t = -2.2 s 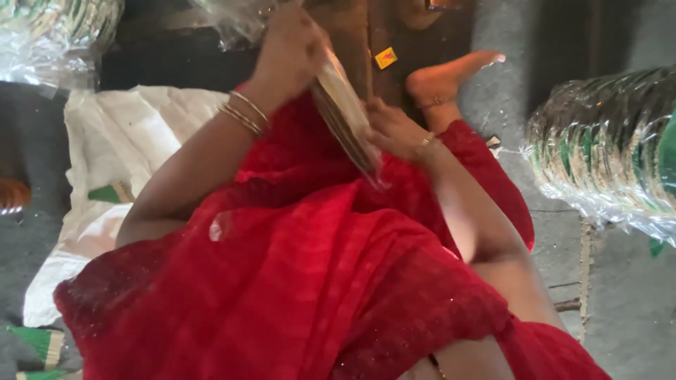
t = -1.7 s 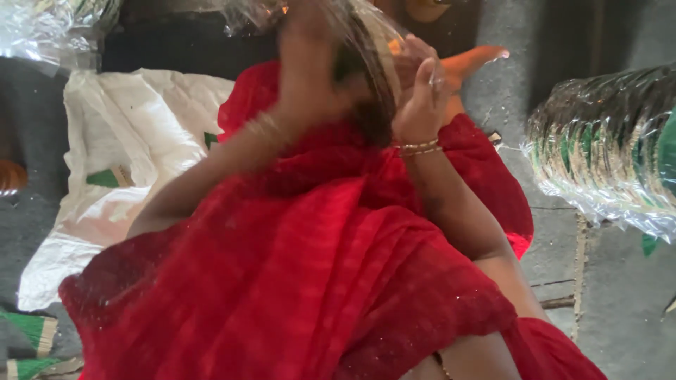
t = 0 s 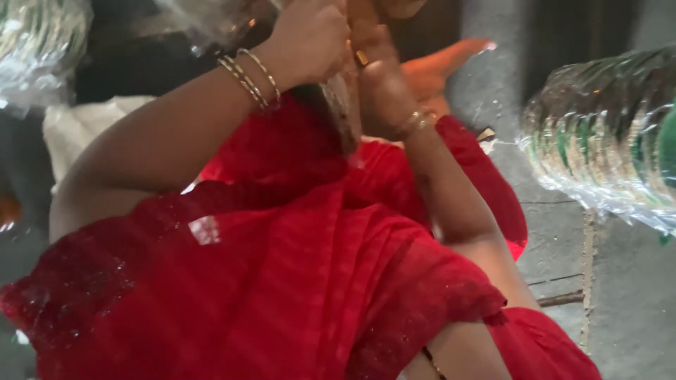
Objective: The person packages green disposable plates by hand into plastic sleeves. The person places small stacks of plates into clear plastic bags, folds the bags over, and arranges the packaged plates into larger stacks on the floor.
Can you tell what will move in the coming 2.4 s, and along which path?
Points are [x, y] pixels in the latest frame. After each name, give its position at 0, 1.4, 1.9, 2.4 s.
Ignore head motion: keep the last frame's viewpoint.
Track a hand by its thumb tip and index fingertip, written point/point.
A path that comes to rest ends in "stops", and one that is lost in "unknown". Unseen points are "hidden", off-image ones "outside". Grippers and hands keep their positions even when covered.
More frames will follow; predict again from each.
plastic-wrapped pack of green plates: [340, 90] [675, 142] stops
right hand: [370, 72]/[363, 39] [618, 153]/[645, 137] [541, 129]/[588, 114] [373, 132]/[371, 125]

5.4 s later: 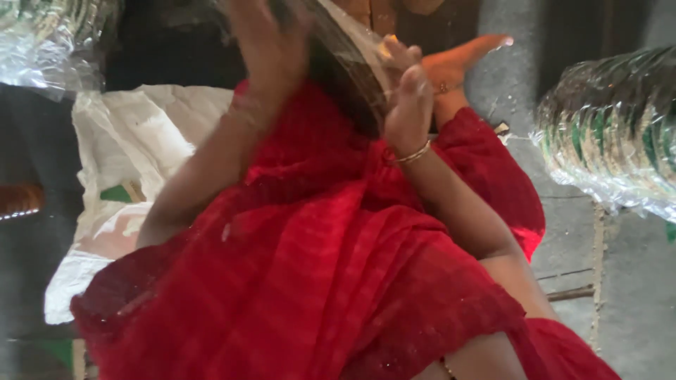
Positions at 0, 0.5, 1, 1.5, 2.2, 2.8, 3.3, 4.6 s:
plastic-wrapped pack of green plates: [343, 58] [351, 101] [372, 141] [380, 145] [361, 108] [352, 141] [519, 138] outside
right hand: [401, 67]/[384, 41] [389, 103]/[353, 102] [390, 134]/[389, 134] [449, 115]/[419, 137] [425, 135]/[400, 132] [370, 189]/[375, 156] [422, 221]/[436, 192] outside

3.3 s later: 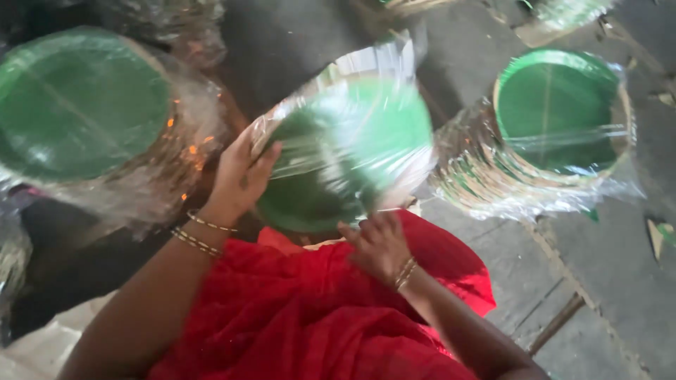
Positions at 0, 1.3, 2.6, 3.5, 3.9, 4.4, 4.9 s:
plastic-wrapped pack of green plates: [343, 153] [543, 150] [494, 131] stops
plastic-wrapped pack of green plates: [82, 103] [70, 131] [172, 263] [152, 231] [250, 203] [258, 192] [217, 250]
left hand: [283, 150]/[281, 123] [187, 101]/[180, 68] [105, 244]/[106, 229] [247, 231]/[223, 210] [262, 139]/[259, 145] [265, 122]/[261, 128] [203, 206]/[202, 209]
right hand: [351, 253]/[346, 224] [546, 195]/[550, 174] [342, 267]/[327, 262] [220, 247]/[202, 227] [289, 177]/[285, 181] [328, 179]/[312, 182] [252, 237]/[238, 213]

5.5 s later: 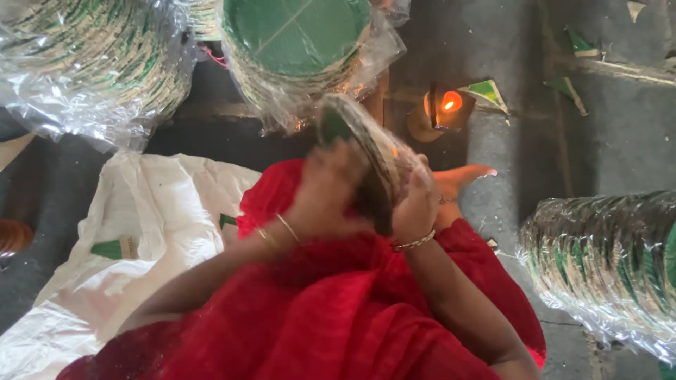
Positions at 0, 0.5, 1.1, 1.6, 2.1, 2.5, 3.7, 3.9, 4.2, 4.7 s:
plastic-wrapped pack of green plates: [364, 158] [385, 165] [387, 152] [374, 151] [365, 171] [405, 183] outside outside outside outside
plastic-wrapped pack of green plates: [296, 23] [296, 23] [296, 23] [296, 23] [296, 23] [296, 23] [300, 42] [317, 12] [414, 18] [357, 158]
left hand: [371, 228]/[362, 156] [389, 181]/[387, 165] [434, 131]/[431, 129] [423, 120]/[418, 116] [381, 153]/[373, 146] [385, 154]/[389, 144] [384, 41]/[388, 26] outside outside [295, 108]/[305, 97]
right hand: [417, 168]/[398, 151] [409, 172]/[391, 173] [432, 173]/[413, 169] [429, 186]/[416, 183] [367, 191]/[376, 151] [401, 247]/[417, 218] unknown

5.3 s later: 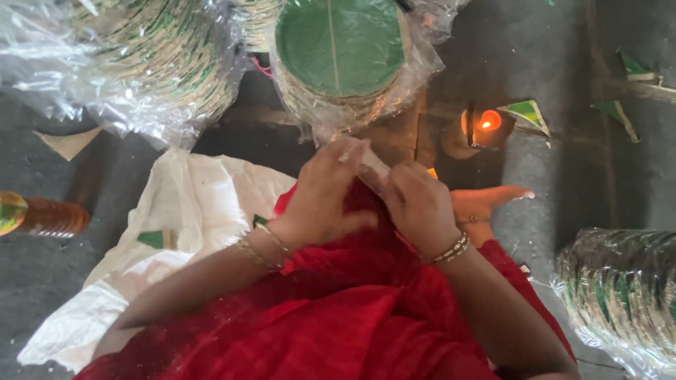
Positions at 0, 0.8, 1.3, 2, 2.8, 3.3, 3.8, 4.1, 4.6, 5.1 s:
plastic-wrapped pack of green plates: [370, 174] [431, 182] [416, 193] [389, 161] [391, 182] [397, 166] [401, 176] [381, 175] [593, 202] outside
left hand: [377, 202]/[384, 159] [468, 127]/[458, 130] [443, 144]/[429, 143] [372, 124]/[361, 106] [432, 201]/[432, 193] [451, 129]/[446, 130] [408, 186]/[401, 179] [389, 196]/[406, 155] [501, 157]/[520, 126] [495, 236]/[517, 219]
right hand: [378, 191]/[383, 189] [470, 207]/[458, 194] [475, 186]/[461, 177] [432, 193]/[424, 171] [458, 176]/[440, 184] [446, 212]/[435, 209] [422, 187]/[418, 179] [381, 247]/[393, 209] [446, 271]/[454, 251] outside

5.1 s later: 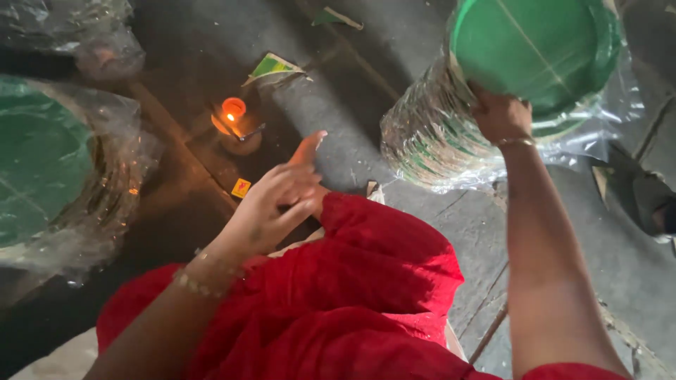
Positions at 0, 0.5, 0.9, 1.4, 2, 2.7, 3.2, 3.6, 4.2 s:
plastic-wrapped pack of green plates: [536, 47] [549, 78] [550, 85] [513, 75] stops
left hand: [308, 205]/[313, 177] [221, 254]/[215, 245] [203, 263]/[197, 256] [202, 241]/[195, 240] [213, 238]/[206, 235] [210, 238]/[205, 235] [211, 238]/[206, 235] [211, 239]/[205, 236] [216, 235]/[212, 234]
right hand: [473, 108]/[471, 82] [537, 93]/[565, 76] [533, 91]/[550, 93] [487, 99]/[505, 97] [486, 103]/[501, 102] [486, 101]/[501, 105] [490, 94]/[501, 102] [490, 92]/[501, 100] outside

